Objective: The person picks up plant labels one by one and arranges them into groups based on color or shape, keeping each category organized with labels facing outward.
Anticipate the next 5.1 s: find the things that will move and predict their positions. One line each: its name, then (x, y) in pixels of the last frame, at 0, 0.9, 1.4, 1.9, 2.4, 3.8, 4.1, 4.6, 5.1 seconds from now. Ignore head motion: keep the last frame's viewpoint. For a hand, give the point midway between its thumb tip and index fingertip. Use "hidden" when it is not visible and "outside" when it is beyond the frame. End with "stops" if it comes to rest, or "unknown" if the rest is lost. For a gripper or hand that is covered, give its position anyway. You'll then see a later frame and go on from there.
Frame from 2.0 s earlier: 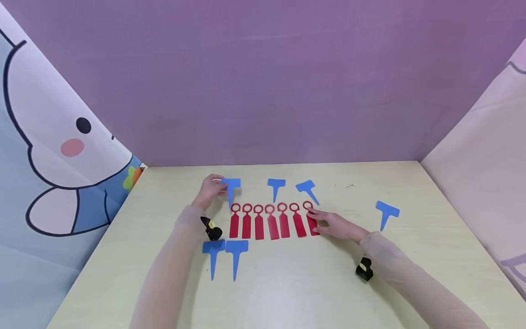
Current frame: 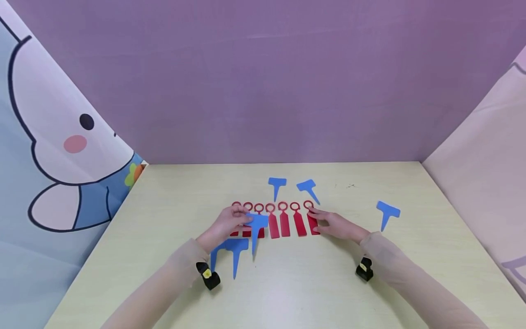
blue T-shaped plant label: (256, 225) (260, 240) (260, 246) stops
left hand: (249, 217) (252, 232) (254, 237) (256, 240) (255, 241) (256, 241) (251, 236) (235, 239) (225, 243)

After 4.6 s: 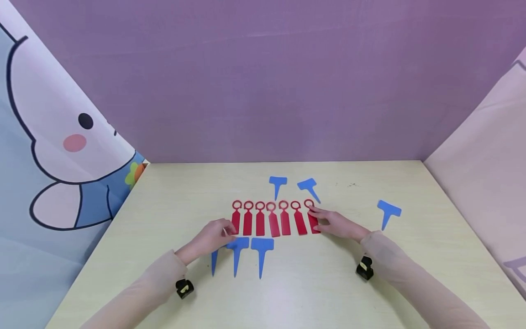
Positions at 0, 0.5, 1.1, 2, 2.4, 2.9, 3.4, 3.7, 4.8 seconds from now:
left hand: (235, 238) (225, 242) (215, 250) (215, 257) stops
right hand: (310, 221) (309, 222) (310, 222) (310, 222) (309, 222) (310, 222) (308, 212) (302, 202) (284, 186)

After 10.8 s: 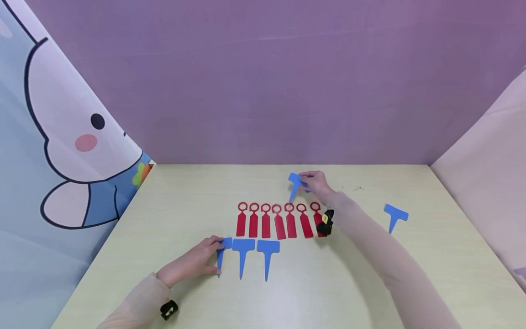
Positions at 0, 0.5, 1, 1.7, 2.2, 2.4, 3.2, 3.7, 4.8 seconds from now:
blue T-shaped plant label: (297, 183) (297, 192) (299, 204) (298, 224) (297, 236) (296, 241) (295, 250) stops
right hand: (299, 176) (299, 185) (300, 197) (297, 215) (295, 229) (294, 234) (293, 240) (292, 242) (292, 245)

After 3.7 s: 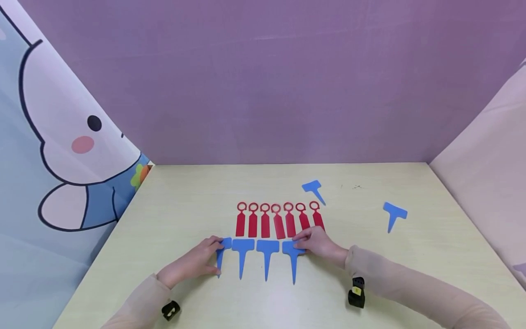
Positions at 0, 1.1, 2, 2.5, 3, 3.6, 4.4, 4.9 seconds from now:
right hand: (291, 243) (291, 245) (291, 243) (297, 231) (305, 214) (309, 198) (312, 186) (313, 183)

